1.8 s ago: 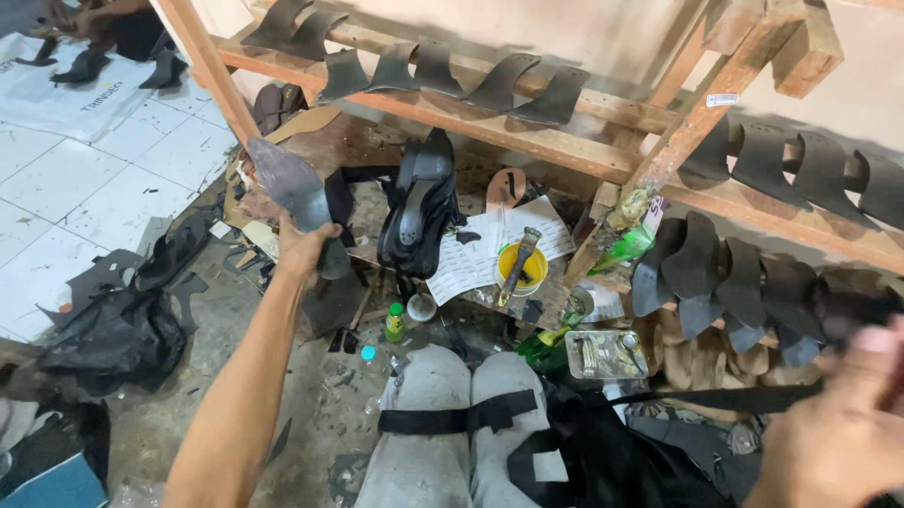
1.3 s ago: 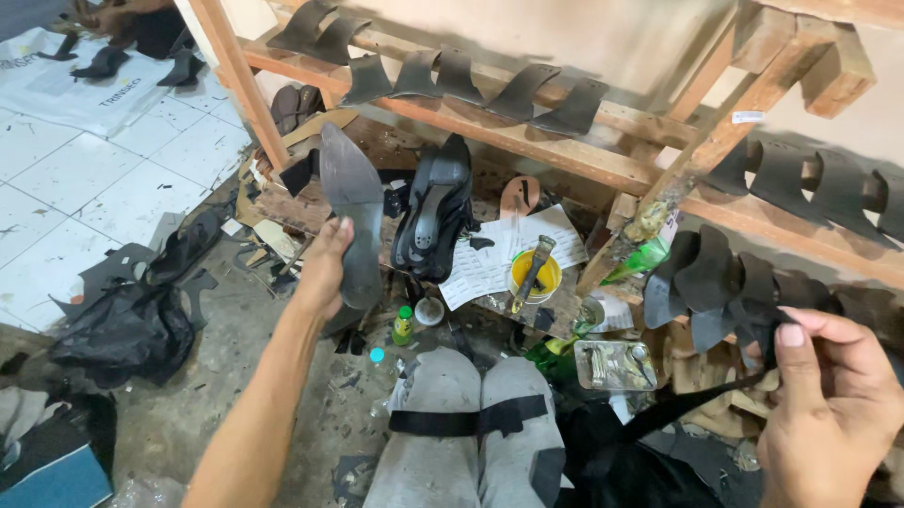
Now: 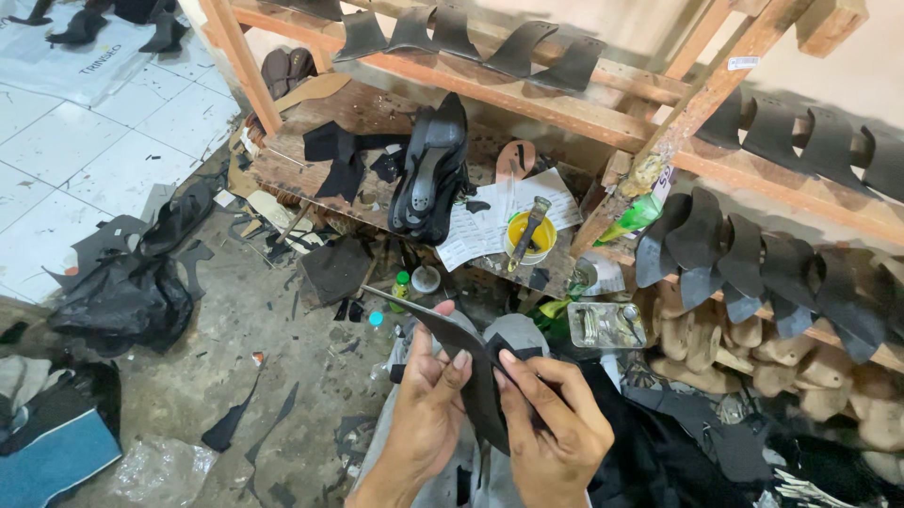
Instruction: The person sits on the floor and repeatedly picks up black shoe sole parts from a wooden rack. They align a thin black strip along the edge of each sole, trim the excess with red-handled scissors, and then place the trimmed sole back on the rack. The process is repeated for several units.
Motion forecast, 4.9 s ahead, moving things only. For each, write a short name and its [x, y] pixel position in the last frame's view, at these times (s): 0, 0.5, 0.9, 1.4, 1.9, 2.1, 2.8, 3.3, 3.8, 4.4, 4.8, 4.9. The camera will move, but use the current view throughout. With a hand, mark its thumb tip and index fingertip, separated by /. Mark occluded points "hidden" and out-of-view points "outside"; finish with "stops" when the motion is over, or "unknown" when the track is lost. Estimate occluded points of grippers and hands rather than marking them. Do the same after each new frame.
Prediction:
black pointed shoe sole: [469, 361] [464, 359] [461, 363] [438, 362] [441, 355] [422, 339] [408, 318] [418, 312] [395, 298] [381, 296] [428, 401] [460, 423]
thin black edging strip: [523, 384] [517, 385] [531, 374] [509, 377] [501, 370] [500, 356] [485, 375] [488, 357] [480, 352] [478, 331] [497, 315] [510, 328]
left hand: [465, 355]/[447, 304] [461, 354]/[443, 305] [466, 359]/[439, 312] [432, 346]/[458, 307] [425, 310]/[468, 294] [402, 292]/[446, 279] [380, 267]/[430, 251] [424, 300]/[468, 301] [386, 271]/[423, 288] [366, 269]/[400, 275] [484, 382]/[467, 324] [471, 352]/[495, 339]
right hand: [502, 377]/[513, 353] [498, 382]/[499, 350] [494, 365]/[500, 352] [475, 390]/[480, 356] [471, 383]/[473, 351] [495, 375]/[488, 339] [466, 403]/[470, 358] [466, 390]/[466, 376] [499, 381]/[494, 351] [495, 380]/[499, 347] [538, 331]/[527, 311] [558, 336]/[543, 314]

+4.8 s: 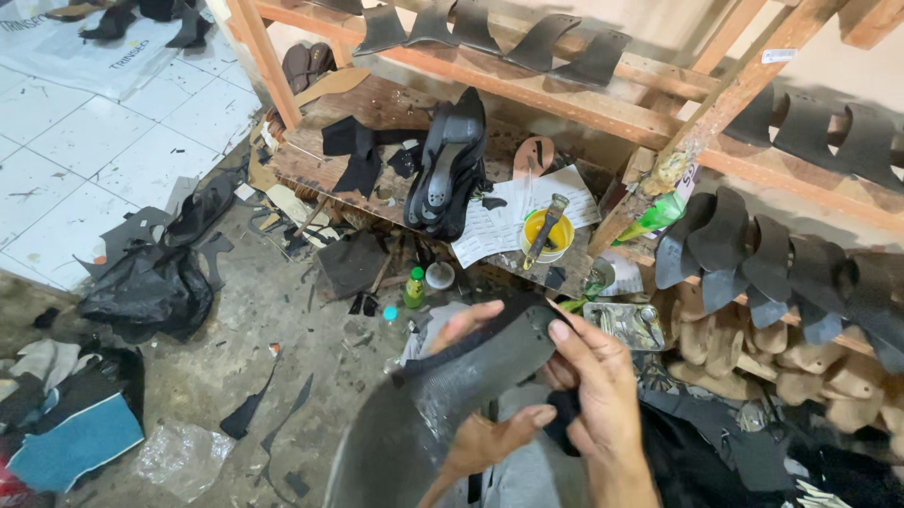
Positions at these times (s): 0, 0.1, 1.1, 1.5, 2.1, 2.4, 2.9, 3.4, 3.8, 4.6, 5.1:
black pointed shoe sole: [441, 398] [472, 421] [484, 382] [483, 366] [489, 357] [475, 351] [480, 347] [471, 332] [465, 321] [451, 377] [452, 324]
thin black edging strip: [511, 313] [524, 326] [516, 326] [506, 318] [512, 321] [499, 321] [508, 326] [505, 318] [501, 317] [512, 351] [525, 333]
left hand: [497, 381]/[482, 322] [484, 350]/[509, 337] [479, 307]/[482, 311] [475, 290]/[479, 286] [460, 269]/[504, 280] [443, 251]/[481, 276] [458, 258]/[496, 278] [438, 250]/[479, 290] [424, 255]/[466, 286] [484, 346]/[515, 343] [473, 337]/[477, 293]
right hand: [554, 331]/[543, 310] [574, 336]/[559, 314] [520, 348]/[519, 317] [506, 337]/[505, 309] [499, 339]/[502, 310] [511, 348]/[507, 331] [501, 348]/[498, 328] [527, 327]/[519, 345] [521, 340]/[509, 336] [548, 355]/[521, 325] [568, 358]/[568, 317]

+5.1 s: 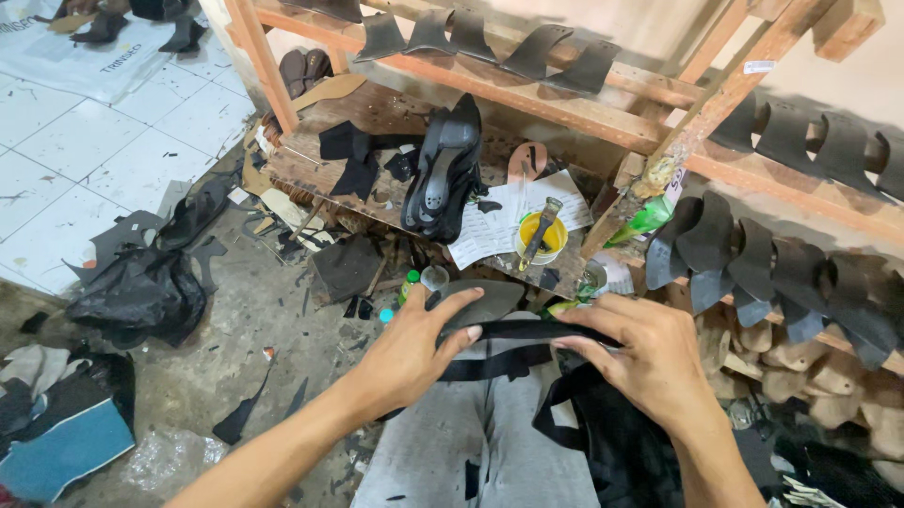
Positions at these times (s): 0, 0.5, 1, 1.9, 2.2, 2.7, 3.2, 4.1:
black pointed shoe sole: [452, 322] [428, 328] [448, 302] [423, 341] [421, 344] [440, 392] [443, 388] [437, 375]
thin black edging strip: [523, 330] [517, 327] [499, 340] [504, 324] [500, 314] [488, 345] [489, 338] [496, 326]
red-handled scissors: hidden hidden [553, 331] [539, 422] [562, 392] [576, 312] [571, 299] [554, 411]
left hand: [472, 334]/[476, 292] [446, 299]/[453, 313] [475, 319]/[475, 265] [441, 301]/[445, 332] [463, 322]/[461, 302] [473, 361]/[464, 329] [474, 352]/[478, 311] [466, 359]/[481, 315]
right hand: [564, 354]/[565, 314] [505, 507]/[517, 478] [501, 384]/[529, 360] [560, 446]/[541, 468] [575, 401]/[543, 422] [519, 330]/[538, 327] [503, 324]/[540, 313] [544, 459]/[567, 413]

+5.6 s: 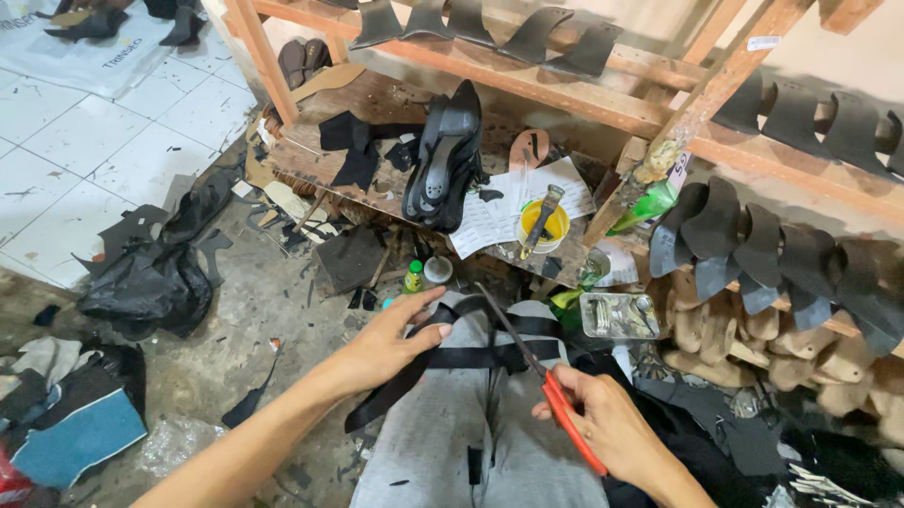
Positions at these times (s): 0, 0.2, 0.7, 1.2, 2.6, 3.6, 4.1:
black pointed shoe sole: [412, 356] [407, 323] [453, 335] [463, 350] [494, 343] [423, 267] [438, 376]
thin black edging strip: [424, 353] [399, 349] [448, 363] [454, 375] [466, 351] [456, 297] [467, 332]
red-handled scissors: [544, 378] [527, 457] hidden hidden hidden hidden hidden
left hand: [445, 334]/[439, 289] [428, 315]/[436, 272] [438, 317]/[464, 287] [439, 318]/[477, 301] [488, 330]/[495, 322] [391, 256]/[408, 255] [363, 340]/[418, 347]
right hand: [546, 406]/[562, 407] [514, 464]/[535, 462] [497, 363]/[495, 346] [489, 323]/[493, 313] [509, 260]/[501, 267] [474, 341]/[467, 335] [524, 293]/[514, 307]

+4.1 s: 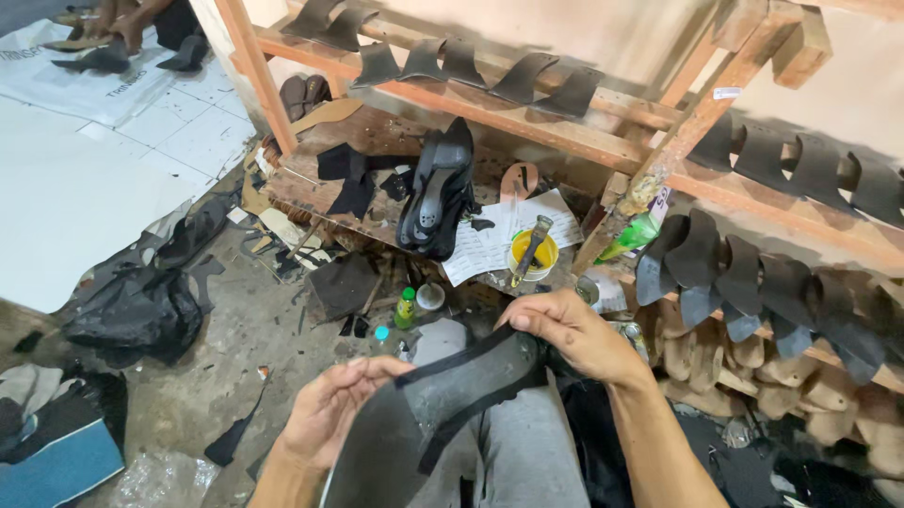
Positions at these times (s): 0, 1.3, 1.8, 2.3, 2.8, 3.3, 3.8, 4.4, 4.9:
black pointed shoe sole: [431, 402] [463, 344] [455, 333] [463, 308] [482, 289] [482, 323] [482, 321] [479, 322] [442, 296]
thin black edging strip: [459, 358] [481, 317] [470, 295] [474, 279] [515, 316] [505, 360] [510, 355] [507, 367] [462, 355]
left hand: [357, 366]/[411, 374] [448, 290]/[447, 318] [434, 275]/[440, 305] [458, 295]/[457, 285] [443, 300]/[475, 251] [480, 269]/[521, 273] [478, 278]/[511, 262] [479, 269]/[518, 271] [423, 264]/[451, 250]
right hand: [515, 319]/[505, 334] [480, 279]/[471, 291] [467, 332]/[456, 323] [506, 314]/[487, 305] [497, 361]/[488, 339] [490, 387]/[484, 364] [495, 393]/[491, 357] [496, 330]/[491, 344] [518, 344]/[495, 356]

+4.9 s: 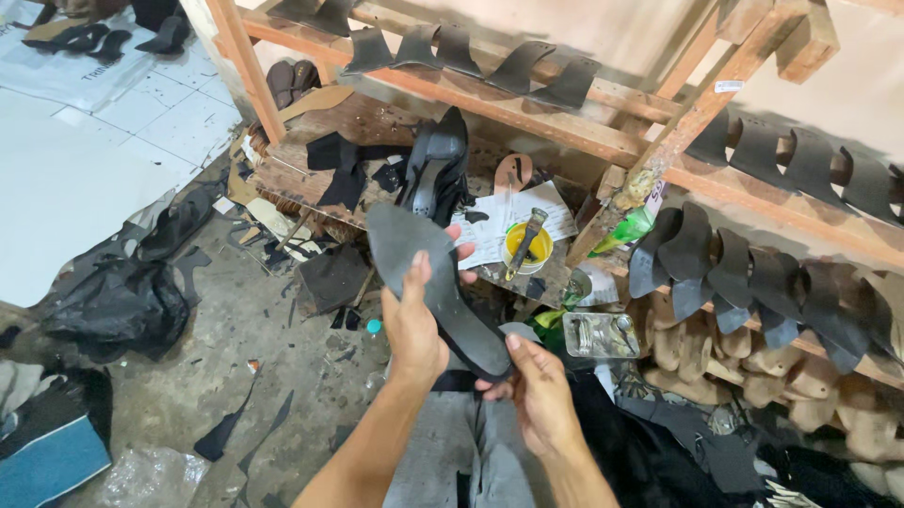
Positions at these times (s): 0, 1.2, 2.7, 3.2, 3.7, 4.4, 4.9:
black pointed shoe sole: [438, 291] [459, 320] [453, 274] [475, 303] [483, 311] [437, 275] [475, 311]
thin black edging strip: [458, 350] [484, 291] [468, 251] [492, 272] [497, 301] [453, 317] [501, 346]
left hand: [419, 259]/[447, 244] [448, 271]/[459, 269] [447, 268]/[455, 246] [479, 309]/[480, 271] [474, 343]/[474, 280] [412, 263]/[422, 251] [465, 297]/[460, 273]
right hand: [514, 338]/[491, 350] [484, 268]/[470, 264] [505, 291]/[478, 292] [505, 290]/[500, 287] [525, 255]/[515, 264] [500, 348]/[494, 333] [491, 307]/[494, 296]

